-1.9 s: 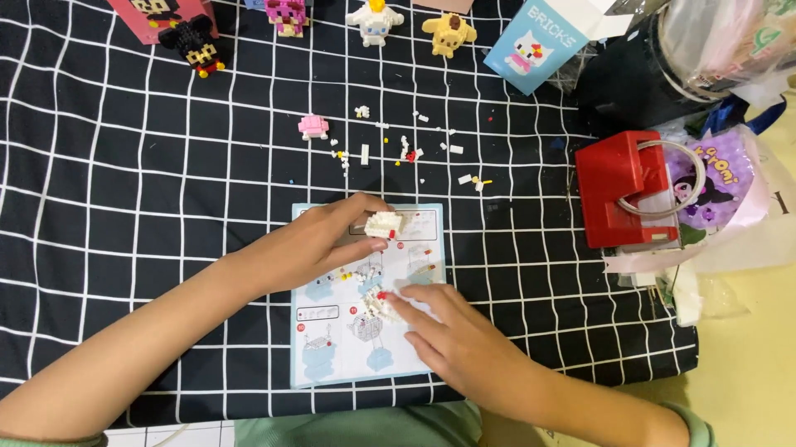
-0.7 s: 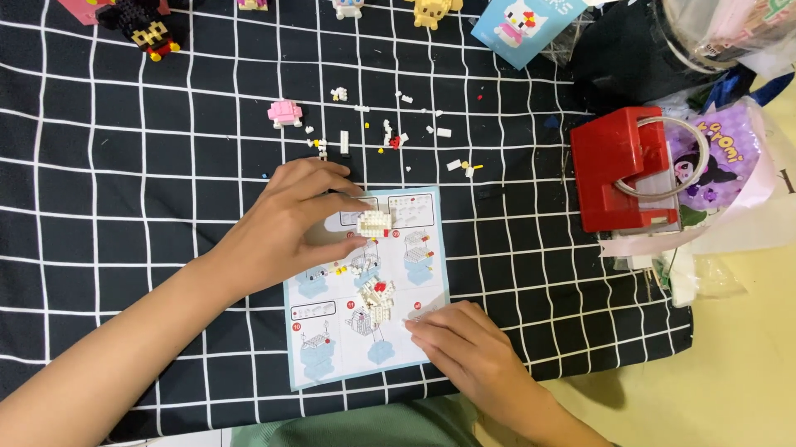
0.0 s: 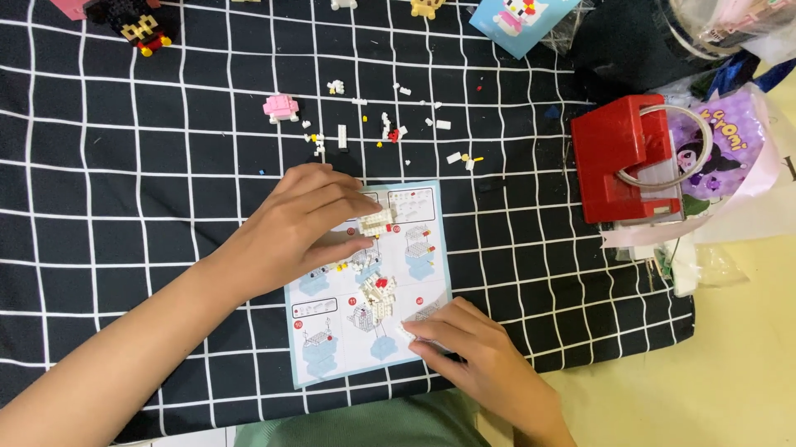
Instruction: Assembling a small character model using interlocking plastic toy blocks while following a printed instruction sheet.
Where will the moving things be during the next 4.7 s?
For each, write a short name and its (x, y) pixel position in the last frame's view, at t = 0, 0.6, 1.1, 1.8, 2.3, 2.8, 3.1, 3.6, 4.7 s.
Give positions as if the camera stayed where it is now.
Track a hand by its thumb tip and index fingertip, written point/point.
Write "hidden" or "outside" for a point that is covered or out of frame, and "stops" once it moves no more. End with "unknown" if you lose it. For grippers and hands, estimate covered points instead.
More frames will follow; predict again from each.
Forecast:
white brick character head: (376, 223) (376, 222) (378, 223) (379, 222) (380, 221) (378, 223) (378, 221) (379, 223) (369, 208)
right hand: (415, 349)/(404, 328) (414, 339)/(410, 332) (418, 338)/(411, 329) (447, 295)/(429, 258) (465, 291)/(427, 260) (429, 246)/(395, 235) (455, 218)/(433, 205) (471, 186)/(462, 177) (462, 184)/(451, 168)

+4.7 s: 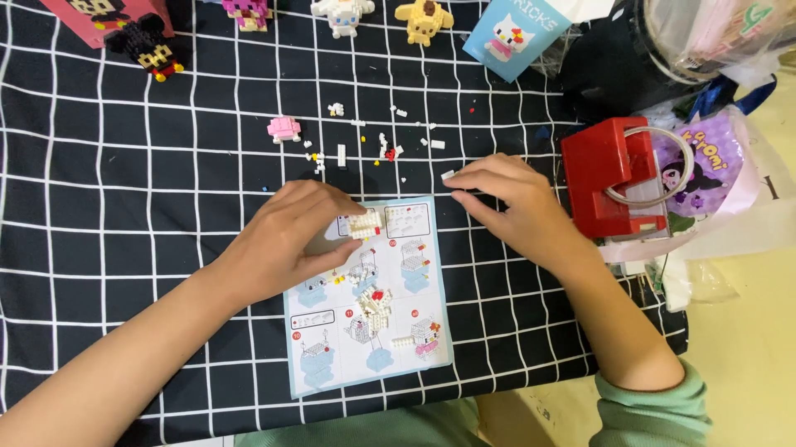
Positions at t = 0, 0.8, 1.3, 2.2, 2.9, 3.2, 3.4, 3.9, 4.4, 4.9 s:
white brick character head: (364, 223) (329, 182) (369, 231) stops
tiny red brick: (378, 296) (375, 298) (373, 300) (397, 269) (379, 241) (380, 241) (381, 240) (381, 244) (388, 246) (380, 234)
left hand: (359, 247)/(363, 217) (330, 202)/(320, 170) (360, 248)/(362, 238) (360, 250)/(361, 246) (363, 256)/(364, 250) (361, 254)/(363, 250) (359, 252)/(363, 250) (356, 250)/(363, 248) (361, 249)/(363, 247) (370, 247)/(362, 241)
right hand: (455, 200)/(443, 185) (378, 296)/(378, 300) (374, 299)/(383, 300) (405, 270)/(403, 268) (385, 242)/(385, 244) (386, 240)/(390, 244) (387, 238)/(392, 244) (384, 240)/(385, 242) (389, 239)/(388, 242) (433, 209)/(431, 206)

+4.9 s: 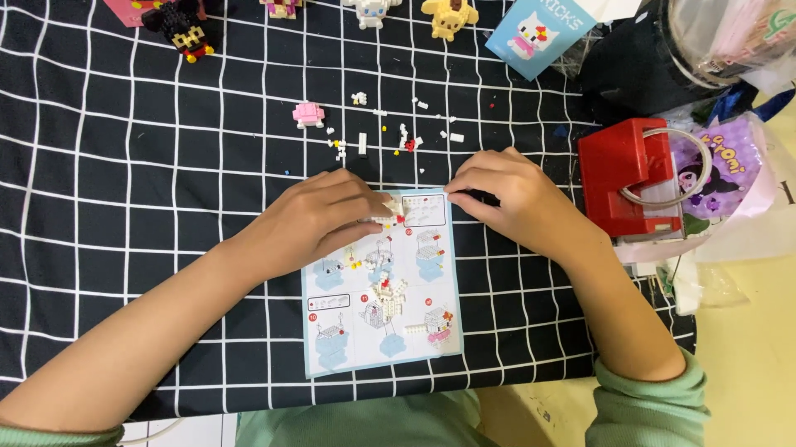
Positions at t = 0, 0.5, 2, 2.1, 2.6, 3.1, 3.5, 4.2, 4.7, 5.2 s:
white brick character head: (392, 212) (393, 210) (382, 215) (382, 215) (382, 218) (383, 216) (383, 218) (382, 221) (358, 182) (360, 181)
tiny red brick: (400, 219) (401, 213) (397, 213) (397, 213) (397, 216) (399, 211) (399, 214) (398, 218) (373, 178) (374, 182)
left hand: (390, 230)/(382, 225) (387, 228)/(385, 218) (385, 230)/(395, 210) (385, 231)/(395, 209) (386, 234)/(396, 214) (388, 233)/(399, 210) (388, 234)/(399, 214) (386, 234)/(395, 218) (364, 197)/(365, 176) (363, 196)/(364, 177)
right hand: (452, 198)/(450, 195) (421, 214)/(413, 211) (405, 213)/(396, 212) (406, 212)/(396, 211) (402, 215)/(395, 214) (405, 214)/(398, 206) (409, 215)/(402, 215) (408, 221)/(401, 221) (394, 166)/(395, 170) (363, 267)/(364, 268)

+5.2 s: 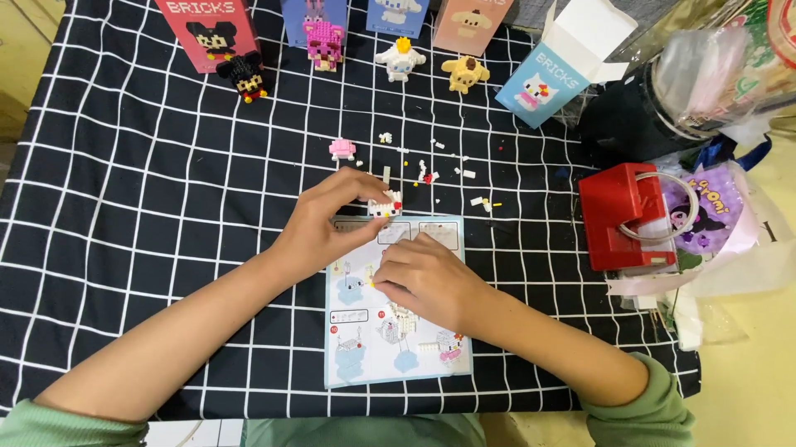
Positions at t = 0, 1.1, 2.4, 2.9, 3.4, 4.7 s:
white brick character head: (386, 205) (397, 246) (400, 248) (399, 249) (400, 233) (391, 227)
tiny red brick: (398, 206) hidden hidden hidden (414, 234) (407, 225)
tiny yellow brick: (372, 283) (409, 247) (411, 247) (410, 249) (411, 236) (404, 223)
left hand: (387, 218)/(390, 201) (400, 260)/(408, 244) (401, 258)/(409, 244) (398, 259)/(406, 248) (396, 245)/(402, 230) (393, 240)/(404, 220)
right hand: (380, 285)/(381, 287) (418, 247)/(417, 252) (422, 242)/(417, 243) (420, 246)/(418, 250) (423, 242)/(411, 227) (413, 231)/(406, 218)

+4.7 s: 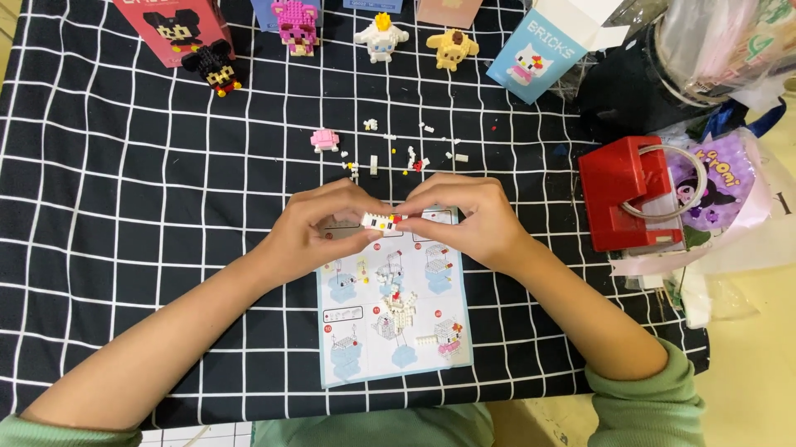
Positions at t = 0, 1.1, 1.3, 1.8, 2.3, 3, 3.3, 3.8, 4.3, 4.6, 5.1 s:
white brick character head: (379, 221) (374, 224) (374, 219) (383, 221) (387, 223) (388, 236) (388, 237) (387, 237) (388, 237) stops
tiny red brick: (397, 219) (391, 222) (390, 217) (398, 222) (401, 228) (400, 245) stops
left hand: (383, 235)/(393, 214) (386, 235)/(390, 216) (384, 231)/(390, 213) (381, 233)/(394, 212) (385, 241)/(392, 211) (389, 252)/(396, 226) (390, 253)/(397, 227) (392, 252)/(397, 226) (390, 254)/(397, 229) (389, 248)/(400, 221) (384, 243)/(399, 219)
right hand: (404, 224)/(395, 211) (399, 224)/(392, 223) (409, 217)/(404, 212) (419, 299)/(427, 304) (418, 268)/(423, 272) (408, 239)/(406, 241) (407, 240)/(405, 240) (407, 242)/(404, 242) (408, 241)/(403, 241) (404, 237)/(400, 236) (406, 236)/(400, 235)

